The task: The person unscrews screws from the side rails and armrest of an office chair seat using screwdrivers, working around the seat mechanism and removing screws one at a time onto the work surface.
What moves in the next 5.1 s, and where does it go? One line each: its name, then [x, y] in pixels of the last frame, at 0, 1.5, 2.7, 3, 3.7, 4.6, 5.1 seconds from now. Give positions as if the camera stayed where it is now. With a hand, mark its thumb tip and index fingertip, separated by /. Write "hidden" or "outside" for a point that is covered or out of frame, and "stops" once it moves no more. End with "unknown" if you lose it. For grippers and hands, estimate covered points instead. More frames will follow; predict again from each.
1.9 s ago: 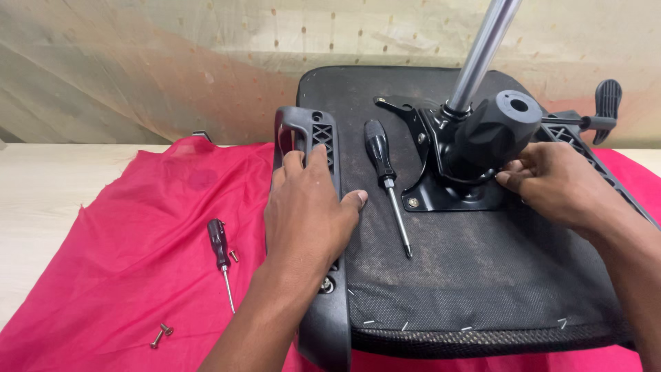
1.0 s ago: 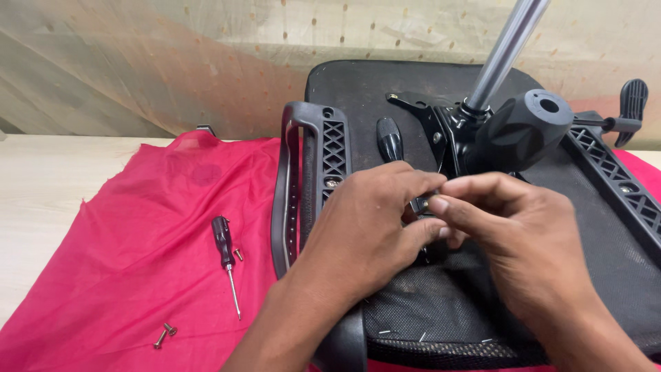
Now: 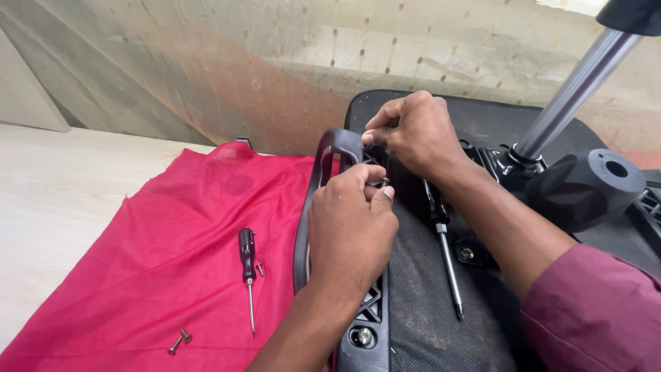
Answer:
small metal screw: [384, 181] [389, 183] [387, 180] [488, 190] [635, 176] stops
left hand: [388, 190]/[382, 175] [389, 191]/[385, 178] [388, 184]/[379, 174] [497, 202]/[475, 186] outside outside/[627, 197] outside/[630, 192]
right hand: [366, 136]/[369, 129] [371, 139]/[380, 136] [370, 107]/[383, 132] [504, 197]/[484, 188] [647, 172]/[641, 161] outside/[654, 172] [620, 137]/[643, 153]

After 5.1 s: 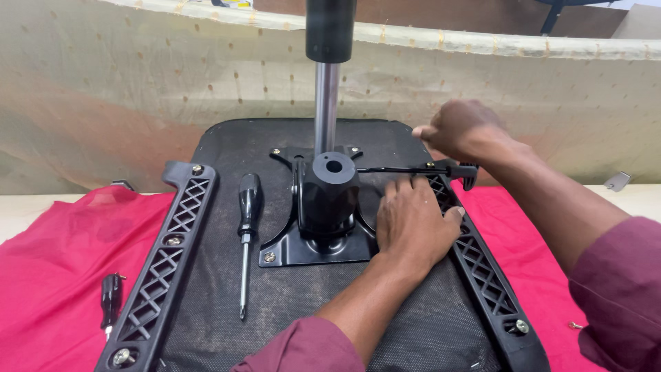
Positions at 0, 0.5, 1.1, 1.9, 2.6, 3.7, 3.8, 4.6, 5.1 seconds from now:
large black-handled screwdriver: [247, 235] [247, 235] [250, 214] [165, 99] [162, 103] [175, 104] [141, 100] [128, 100] [141, 104]
left hand: [461, 210]/[419, 181] [380, 296]/[357, 261] [236, 282]/[227, 245] [207, 171]/[203, 163] [205, 172]/[203, 168] [202, 177]/[205, 165] [200, 177]/[204, 165] [202, 176]/[202, 167] [208, 176]/[203, 170]
right hand: [415, 137]/[437, 147] [252, 182]/[266, 185] [237, 194]/[262, 157] [175, 81]/[175, 16] [170, 90]/[166, 10] [160, 60]/[165, 23] [122, 37]/outside [115, 42]/outside [129, 66]/[133, 27]

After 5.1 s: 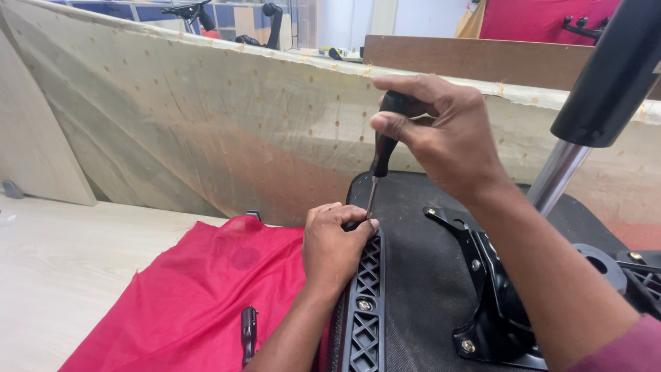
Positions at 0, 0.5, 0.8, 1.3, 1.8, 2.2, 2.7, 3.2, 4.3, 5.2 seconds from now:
left hand: [374, 225]/[366, 216] [375, 223]/[367, 217] [375, 223]/[367, 217] [375, 224]/[367, 218] [374, 224]/[367, 217] [381, 235]/[364, 216] [382, 235]/[364, 216] [381, 233]/[365, 216] [374, 225]/[367, 218] [375, 224]/[367, 216]
right hand: [372, 126]/[373, 88] [360, 133]/[372, 94] [376, 120]/[376, 91] [371, 136]/[372, 104] [384, 111]/[384, 77] [383, 110]/[384, 84] [373, 103]/[370, 71] [381, 114]/[380, 82] [371, 117]/[378, 92] [384, 105]/[384, 90]

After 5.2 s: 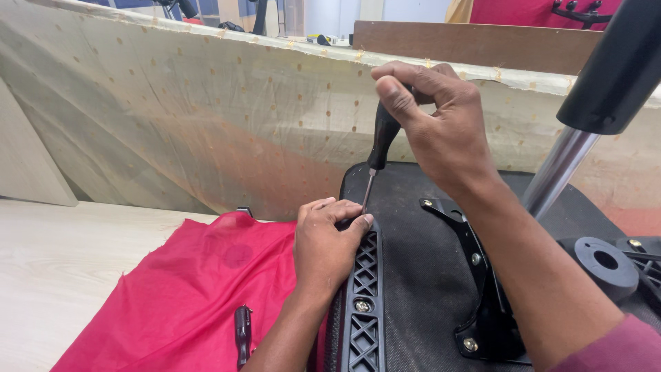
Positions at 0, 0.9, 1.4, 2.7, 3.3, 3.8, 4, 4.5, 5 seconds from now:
large black-handled screwdriver: [378, 157] [378, 158] [368, 159] [378, 159] [373, 164] [371, 166] [371, 160] [371, 163] [366, 166]
right hand: [376, 91]/[376, 75] [381, 88]/[377, 55] [359, 109]/[356, 64] [379, 93]/[380, 62] [364, 111]/[361, 80] [349, 120]/[361, 90] [375, 103]/[369, 73] [369, 100]/[362, 73] [360, 114]/[356, 85]

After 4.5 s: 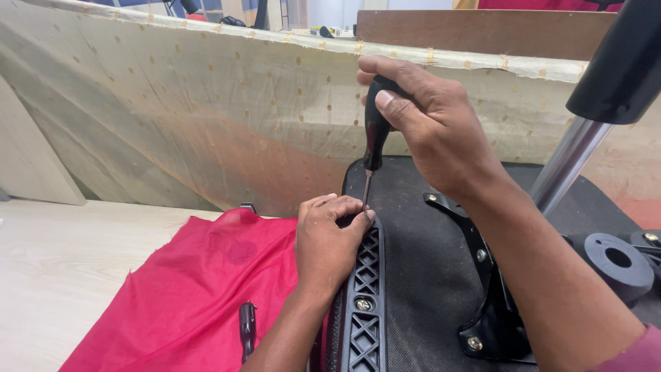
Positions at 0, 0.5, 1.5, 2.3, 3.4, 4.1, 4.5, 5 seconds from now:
large black-handled screwdriver: [373, 157] [368, 160] [381, 157] [391, 155] [377, 157] [377, 157] [371, 155] [384, 144]
left hand: [370, 213]/[363, 208] [370, 212]/[363, 209] [371, 214]/[364, 208] [381, 230]/[355, 195] [381, 238]/[375, 244] [378, 237]/[374, 244] [378, 236]/[372, 240] [378, 231]/[373, 239]
right hand: [370, 91]/[363, 63] [360, 105]/[356, 76] [382, 104]/[380, 68] [380, 98]/[381, 91] [348, 102]/[372, 71] [377, 100]/[375, 66] [362, 106]/[362, 68] [378, 113]/[397, 56]

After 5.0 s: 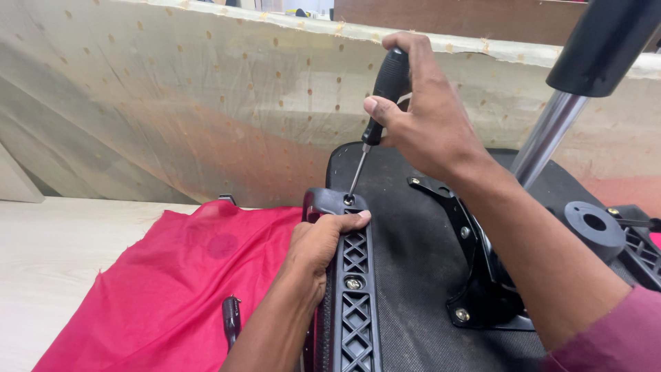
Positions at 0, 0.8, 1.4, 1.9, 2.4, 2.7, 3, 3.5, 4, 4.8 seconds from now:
large black-handled screwdriver: [373, 132] [433, 318] outside outside outside outside outside hidden hidden hidden
left hand: [365, 219]/[361, 227] [367, 306]/[355, 311] outside [382, 370]/outside [367, 360]/outside [366, 357]/outside [368, 353]/outside [370, 351]/outside [364, 361]/outside outside/[338, 368]
right hand: [367, 101]/[386, 44] [440, 266]/[531, 122] outside/[596, 277] outside/[397, 355] unknown

